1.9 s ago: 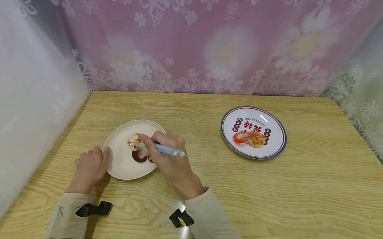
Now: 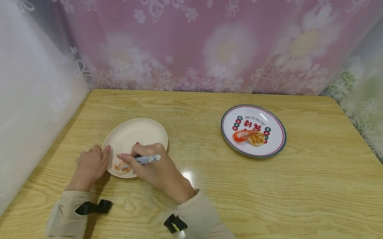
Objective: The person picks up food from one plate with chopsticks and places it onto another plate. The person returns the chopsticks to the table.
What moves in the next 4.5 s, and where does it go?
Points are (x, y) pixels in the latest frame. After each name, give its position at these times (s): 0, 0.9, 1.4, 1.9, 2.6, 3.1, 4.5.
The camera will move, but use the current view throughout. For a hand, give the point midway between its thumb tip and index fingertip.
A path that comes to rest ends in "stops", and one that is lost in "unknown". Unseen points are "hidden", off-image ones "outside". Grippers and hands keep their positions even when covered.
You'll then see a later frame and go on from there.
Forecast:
light blue chopsticks: (142, 161) (170, 140) (231, 123) (288, 130) (292, 129) (287, 130) (281, 131)
orange shrimp: (242, 135) (242, 135) (242, 135) (242, 135) (242, 135) (241, 133) (236, 128)
right hand: (133, 164) (159, 142) (218, 120) (272, 120) (277, 119) (277, 121) (274, 122)

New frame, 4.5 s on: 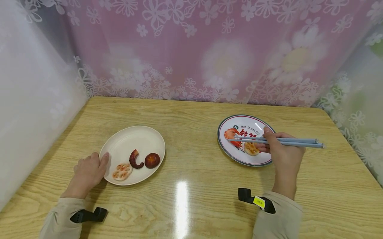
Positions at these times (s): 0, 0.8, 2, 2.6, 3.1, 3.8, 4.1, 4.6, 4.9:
light blue chopsticks: (275, 141) (267, 140) (268, 137) (262, 135) (249, 132) (226, 131) (211, 132) (183, 139) (175, 142)
orange shrimp: (232, 137) (230, 136) (228, 131) (223, 129) (211, 129) (192, 130) (179, 132) (151, 140) (143, 141)
right hand: (268, 132) (262, 129) (263, 125) (257, 123) (244, 122) (222, 121) (208, 123) (184, 130) (175, 133)

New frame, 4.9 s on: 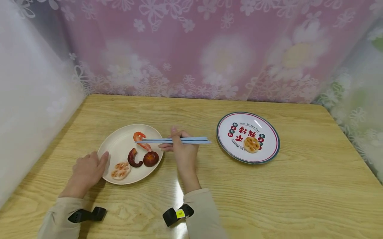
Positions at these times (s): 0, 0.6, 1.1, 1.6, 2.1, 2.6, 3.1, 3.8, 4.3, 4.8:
light blue chopsticks: (174, 141) (160, 143) (164, 142) (179, 140) (213, 134) (263, 137) (293, 144) (295, 146) (294, 143) (292, 142)
orange shrimp: (141, 140) (132, 141) (134, 139) stops
right hand: (174, 132) (158, 136) (161, 135) (175, 134) (207, 126) (254, 127) (284, 133) (288, 135) (292, 132) (291, 129)

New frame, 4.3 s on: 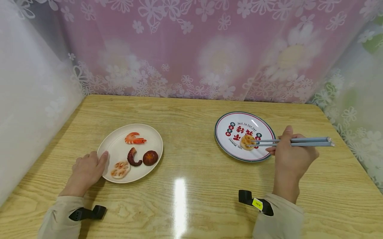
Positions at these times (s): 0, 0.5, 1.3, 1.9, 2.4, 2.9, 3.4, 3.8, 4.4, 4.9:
light blue chopsticks: (288, 142) (286, 141) (285, 140) (278, 137) (278, 137) (277, 136) (273, 135) (265, 134) (247, 132) (230, 132)
yellow lotus root slice: (248, 142) (244, 140) (240, 135) (234, 132) (232, 132) (229, 132) (223, 129) (216, 129) (202, 130) (187, 132)
right hand: (287, 131) (286, 128) (282, 126) (277, 123) (275, 123) (274, 122) (270, 121) (261, 120) (243, 120) (223, 121)

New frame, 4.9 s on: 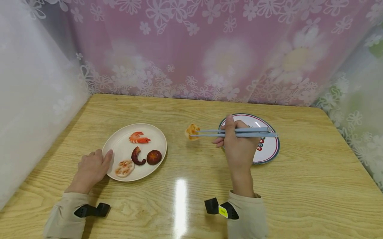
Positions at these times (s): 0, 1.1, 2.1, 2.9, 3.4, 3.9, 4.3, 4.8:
light blue chopsticks: (234, 133) (199, 138) (180, 145) (175, 148) (175, 148) (190, 141) (195, 142) (180, 153)
yellow lotus root slice: (192, 132) (168, 138) (157, 142) (151, 144) stops
right hand: (228, 122) (192, 131) (174, 141) (169, 143) (169, 142) (183, 136) (190, 133) (182, 152)

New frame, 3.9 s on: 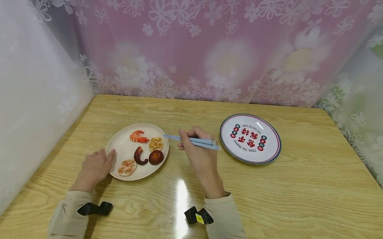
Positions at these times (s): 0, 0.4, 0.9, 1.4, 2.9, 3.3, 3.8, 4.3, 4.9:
light blue chopsticks: (191, 141) (197, 141) (182, 153) (180, 155) (177, 144) stops
right hand: (184, 136) (192, 133) (184, 152) (183, 152) (178, 144) stops

